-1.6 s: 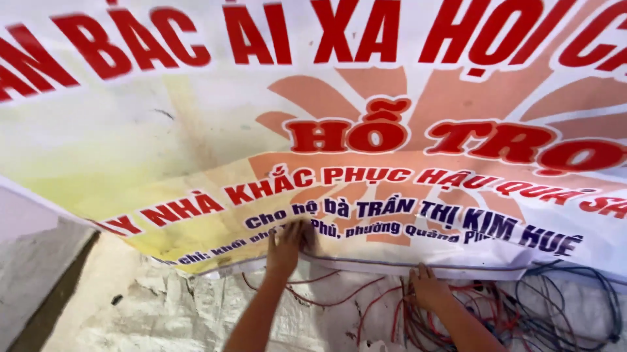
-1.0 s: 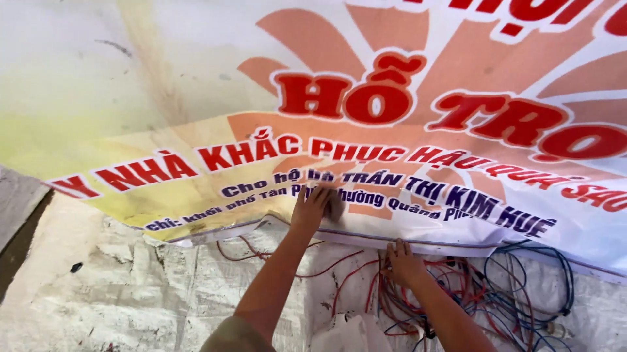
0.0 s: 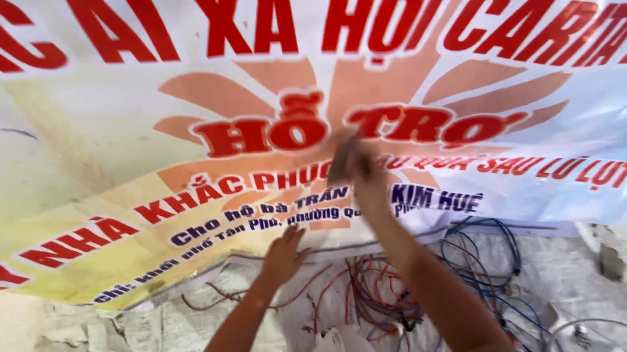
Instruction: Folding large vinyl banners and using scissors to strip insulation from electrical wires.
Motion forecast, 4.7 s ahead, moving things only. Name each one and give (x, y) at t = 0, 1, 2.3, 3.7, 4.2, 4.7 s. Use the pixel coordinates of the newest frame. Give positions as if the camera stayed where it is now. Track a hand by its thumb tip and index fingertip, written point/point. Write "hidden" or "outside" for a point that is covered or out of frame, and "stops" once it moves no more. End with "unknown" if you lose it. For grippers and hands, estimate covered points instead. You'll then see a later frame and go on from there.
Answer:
dark brown rag: (343, 158) (371, 82) (341, 250) (320, 229) outside hidden
large white banner with red lettering: (313, 122) (320, 102) (255, 124) (256, 95) (217, 76) (217, 76)
left hand: (310, 251)/(304, 228) (289, 276)/(284, 257) (285, 264)/(277, 242) (297, 278)/(285, 269) (276, 241)/(267, 245) unknown
right hand: (352, 163)/(355, 161) (376, 94)/(370, 87) (354, 251)/(349, 243) (323, 221)/(323, 209) outside unknown

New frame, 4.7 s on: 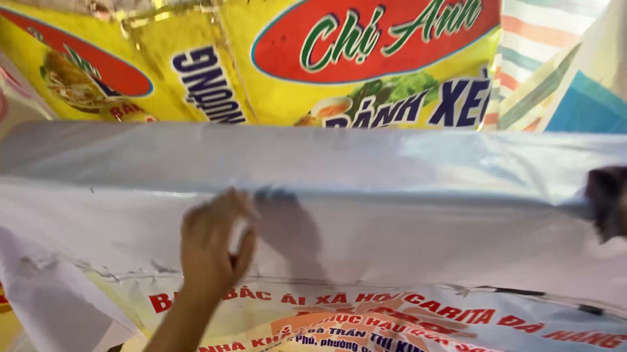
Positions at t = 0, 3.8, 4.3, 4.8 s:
dark brown rag: hidden outside outside (501, 196)

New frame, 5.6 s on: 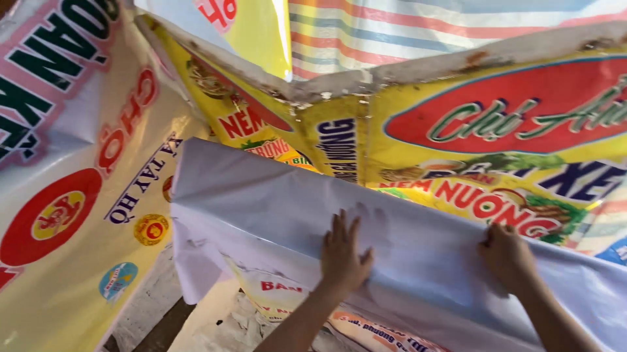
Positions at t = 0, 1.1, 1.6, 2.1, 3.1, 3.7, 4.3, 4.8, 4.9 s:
dark brown rag: (493, 235) (328, 176) (171, 183) (189, 158) (208, 153) (179, 189) (199, 219) (208, 197) (226, 195)
large white banner with red lettering: (421, 264) (421, 264) (421, 264) (421, 264) (388, 264) (383, 252) (379, 236) stops
left hand: (370, 251)/(357, 218) (325, 171)/(325, 161) (161, 174)/(151, 181) (173, 142)/(168, 136) (205, 133)/(195, 141) (188, 167)/(187, 175) (197, 195)/(205, 194) (194, 172)/(194, 160) (236, 190)/(229, 175)
right hand: (493, 245)/(494, 243) (402, 241)/(416, 220) (410, 247)/(424, 225) (418, 260)/(431, 235) (408, 229)/(422, 225) (422, 227)/(437, 217) (425, 210)/(439, 203) stops

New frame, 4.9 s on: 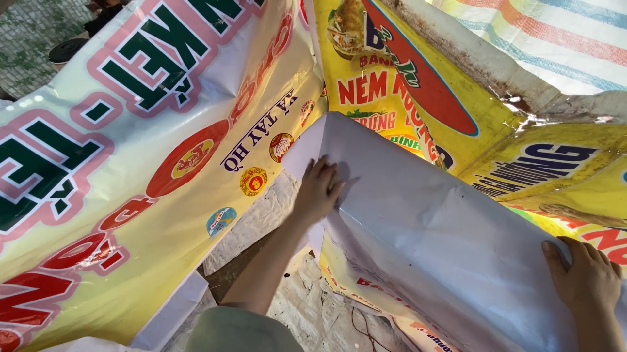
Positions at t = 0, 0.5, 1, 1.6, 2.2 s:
dark brown rag: (331, 186) (334, 184) (416, 254) (410, 229) (478, 295)
large white banner with red lettering: (475, 264) (489, 273) (505, 289) (514, 305) (539, 319)
left hand: (343, 183)/(336, 167) (353, 196)/(349, 184) (433, 271)/(443, 255) (431, 238)/(433, 227) (495, 250)/(497, 246)
right hand: (545, 247)/(568, 245) (531, 240)/(551, 237) (525, 241)/(541, 234) (519, 236)/(533, 227) (493, 271)/(486, 259)

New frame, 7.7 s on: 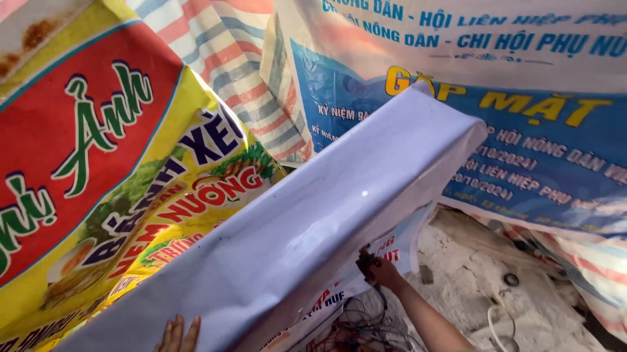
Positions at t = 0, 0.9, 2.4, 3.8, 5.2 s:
dark brown rag: (367, 263) outside outside (406, 335) (406, 335)
left hand: (196, 334)/(197, 318) (219, 291)/(191, 266) outside outside outside
right hand: (371, 268)/(370, 268) outside outside outside outside

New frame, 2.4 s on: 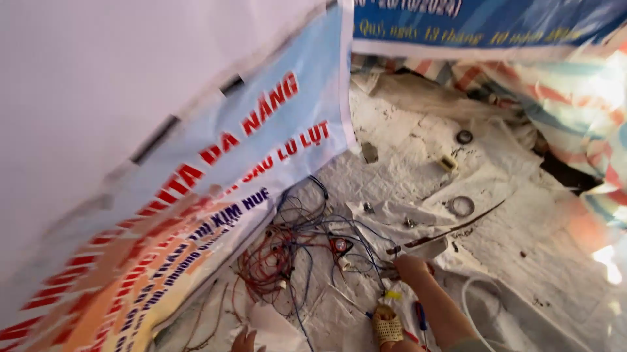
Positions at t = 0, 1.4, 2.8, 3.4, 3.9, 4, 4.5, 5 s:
dark brown rag: (400, 254) (369, 231) stops
snips with red and yellow handles: (394, 272) (389, 252) (387, 252) (383, 245) (367, 246) (369, 245) (364, 254) (358, 249)
white vinyl scrap: (269, 330) (269, 330) (256, 308) (258, 307) (259, 311) (256, 310) (259, 304) (259, 302)
left hand: (269, 341)/(261, 326) (267, 297)/(261, 288) (287, 319)/(285, 313) (293, 317)/(290, 317) (300, 310)/(299, 309) (298, 312)/(297, 310) (295, 317)/(295, 312) (291, 318)/(291, 314)
right hand: (401, 270)/(401, 270) (396, 262)/(394, 247) (391, 264)/(397, 249) (382, 255)/(392, 244) (369, 251)/(373, 244) (368, 251)/(374, 244) (367, 261)/(371, 252) (360, 251)/(363, 243)

